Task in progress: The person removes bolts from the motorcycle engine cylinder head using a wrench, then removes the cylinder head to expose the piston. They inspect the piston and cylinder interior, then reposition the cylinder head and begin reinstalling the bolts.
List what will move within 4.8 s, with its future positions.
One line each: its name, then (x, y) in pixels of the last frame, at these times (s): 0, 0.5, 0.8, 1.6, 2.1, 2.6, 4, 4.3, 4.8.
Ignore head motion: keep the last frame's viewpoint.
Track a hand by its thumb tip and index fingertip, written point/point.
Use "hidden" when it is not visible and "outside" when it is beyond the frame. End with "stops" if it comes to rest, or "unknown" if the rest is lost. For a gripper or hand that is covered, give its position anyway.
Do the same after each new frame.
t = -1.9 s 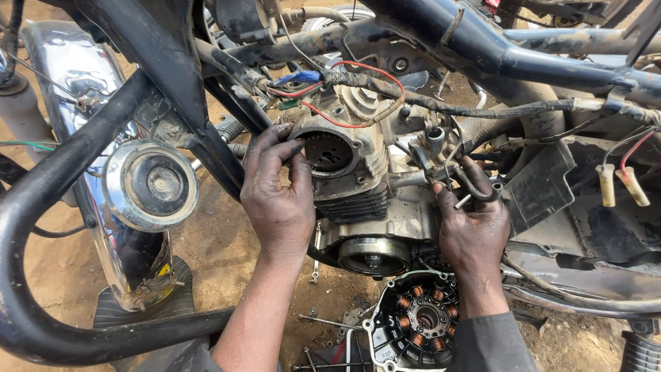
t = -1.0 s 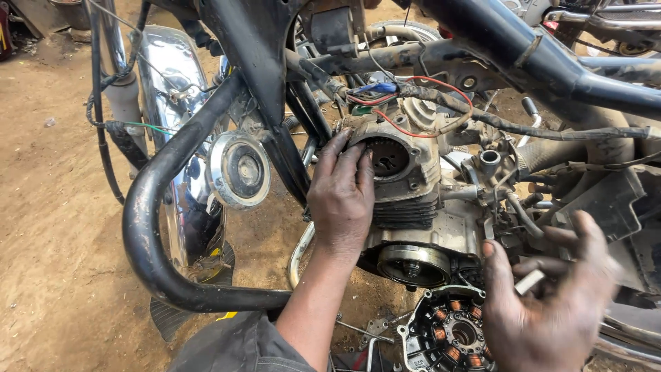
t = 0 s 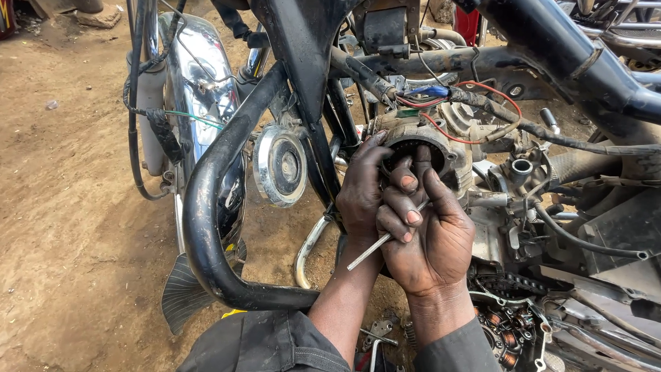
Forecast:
metal Allen key: (384, 239) (386, 247) (381, 236) (405, 268) (390, 243) (381, 234) hidden (533, 156) (534, 189)
left hand: (405, 161)/(387, 151) (391, 154)/(391, 147) (392, 165)/(364, 137) (418, 168)/(362, 130) (409, 164)/(369, 138) (393, 157)/(369, 139) (406, 179)/(370, 140) (395, 178)/(377, 149) (394, 165)/(392, 154)
right hand: (430, 175)/(422, 161) (434, 189)/(430, 160) (437, 182)/(432, 158) (443, 208)/(429, 174) (443, 192)/(442, 185) (436, 180)/(430, 154) (425, 175)/(414, 153) (438, 164)/(413, 141) (433, 163)/(405, 141)

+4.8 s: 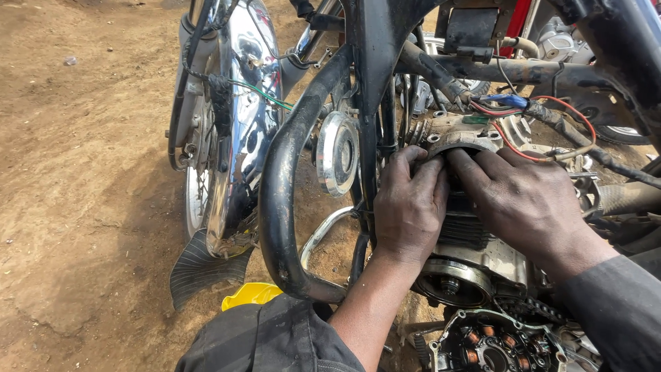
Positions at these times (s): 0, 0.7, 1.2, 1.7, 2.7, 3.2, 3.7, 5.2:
metal Allen key: (590, 218) (581, 262) (596, 246) (595, 242) (610, 207) (607, 217) (580, 209) (598, 209)
left hand: (443, 172)/(442, 161) (441, 167)/(439, 163) (446, 165)/(439, 163) (447, 174)/(425, 142) (420, 180)/(425, 172) (434, 174)/(436, 168) (450, 179)/(449, 152) (432, 174)/(413, 152)
right hand: (480, 176)/(455, 149) (472, 229)/(459, 178) (481, 223)/(467, 171) (481, 218)/(469, 178) (494, 201)/(473, 175) (488, 200)/(470, 175) (474, 193)/(475, 201) (489, 192)/(470, 176)

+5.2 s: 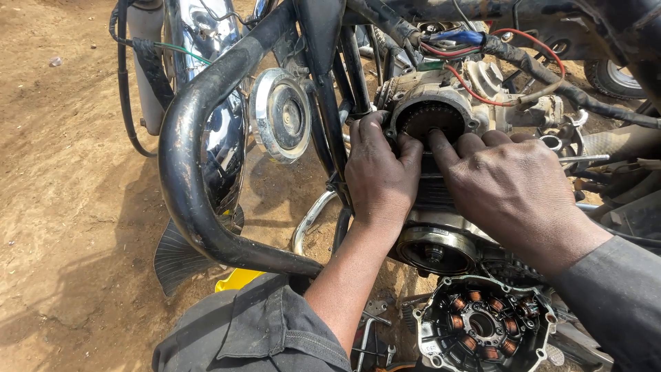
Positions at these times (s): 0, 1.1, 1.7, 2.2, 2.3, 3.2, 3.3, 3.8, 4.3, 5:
metal Allen key: (578, 158) (572, 140) (571, 174) (578, 181) (578, 182) (646, 317) (659, 280) (612, 276) (569, 253) (543, 247)
dark round cam sprocket: (431, 123) (432, 127) (433, 126) (438, 127) (436, 126) (439, 134) stops
left hand: (405, 139)/(383, 117) (403, 132)/(387, 120) (404, 129)/(386, 120) (406, 128)/(390, 123) (405, 127)/(387, 122) (423, 156)/(396, 131) (428, 163)/(399, 129) (423, 176)/(392, 134) (422, 177)/(391, 131) (426, 183)/(394, 130)
right hand: (462, 152)/(442, 137) (458, 147)/(446, 143) (468, 174)/(441, 131) (472, 181)/(443, 131) (475, 185)/(443, 135) (604, 249)/(568, 224) (620, 223)/(593, 199) (587, 244)/(581, 203) (557, 227)/(555, 187) (525, 222)/(512, 194)

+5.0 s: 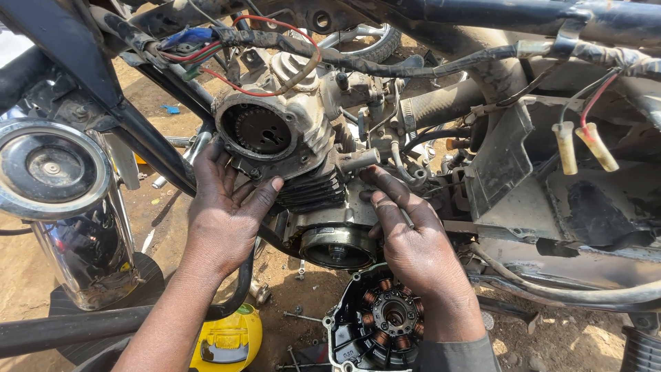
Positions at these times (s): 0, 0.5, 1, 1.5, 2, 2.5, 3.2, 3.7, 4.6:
metal Allen key: (406, 217) (444, 222) (427, 236) (416, 242) (436, 245) (444, 245) (454, 244) (360, 281) (365, 282)
right hand: (378, 197)/(370, 171) (410, 192)/(388, 181) (385, 200)/(380, 157) (374, 208)/(365, 176) (395, 200)/(380, 172) (406, 193)/(386, 173) (421, 191)/(413, 159) (363, 210)/(358, 175) (374, 221)/(367, 184)

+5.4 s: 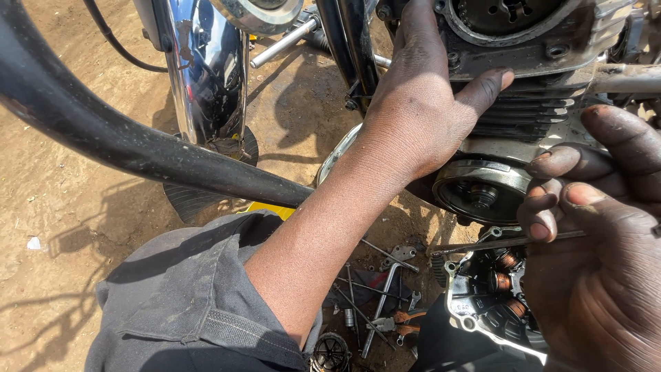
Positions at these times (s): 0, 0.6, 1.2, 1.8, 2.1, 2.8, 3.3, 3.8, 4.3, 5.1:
metal Allen key: (516, 242) (560, 250) (533, 261) (648, 121) (520, 149) outside (428, 213) (634, 110) (655, 155) (587, 156)
left hand: (500, 77)/outside (505, 76)/outside outside outside outside (456, 15)/(445, 25) (425, 74)/(466, 41) (480, 42)/(450, 40) (464, 51)/(442, 55) (485, 59)/(468, 62)
right hand: (566, 189)/(597, 120) (645, 166)/(593, 131) (626, 199)/(587, 162) outside (561, 203)/(550, 140) outside/(653, 110) (423, 230)/(414, 206) (619, 137)/(608, 99) (645, 172)/(634, 135) (580, 182)/(561, 146)

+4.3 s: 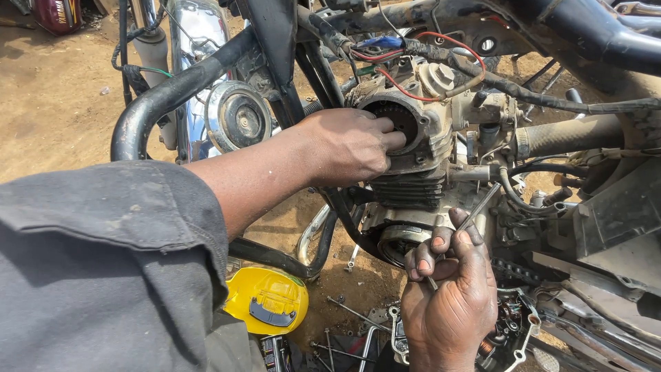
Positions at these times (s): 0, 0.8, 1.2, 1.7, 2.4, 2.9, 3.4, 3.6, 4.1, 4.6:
metal Allen key: (464, 224) (434, 226) (410, 232) (414, 176) (326, 123) (334, 123) (342, 103) (346, 121) (334, 105) (326, 99)
left hand: (371, 163)/(360, 165) (382, 169)/(375, 169) (366, 170)/(377, 162) (362, 167)/(361, 154) (354, 155)/(358, 149) (359, 154)/(355, 146) (341, 136)/(337, 101) (342, 116)/(344, 105) (348, 118)/(351, 119) (351, 124)/(353, 126)
right hand: (461, 234)/(453, 213) (432, 242)/(422, 220) (408, 248)/(406, 226) (432, 188)/(432, 165) (321, 96)/(323, 102) (326, 95)/(346, 105) (349, 71)/(340, 86) (351, 74)/(346, 96) (330, 92)/(370, 87) (333, 101)/(341, 96)

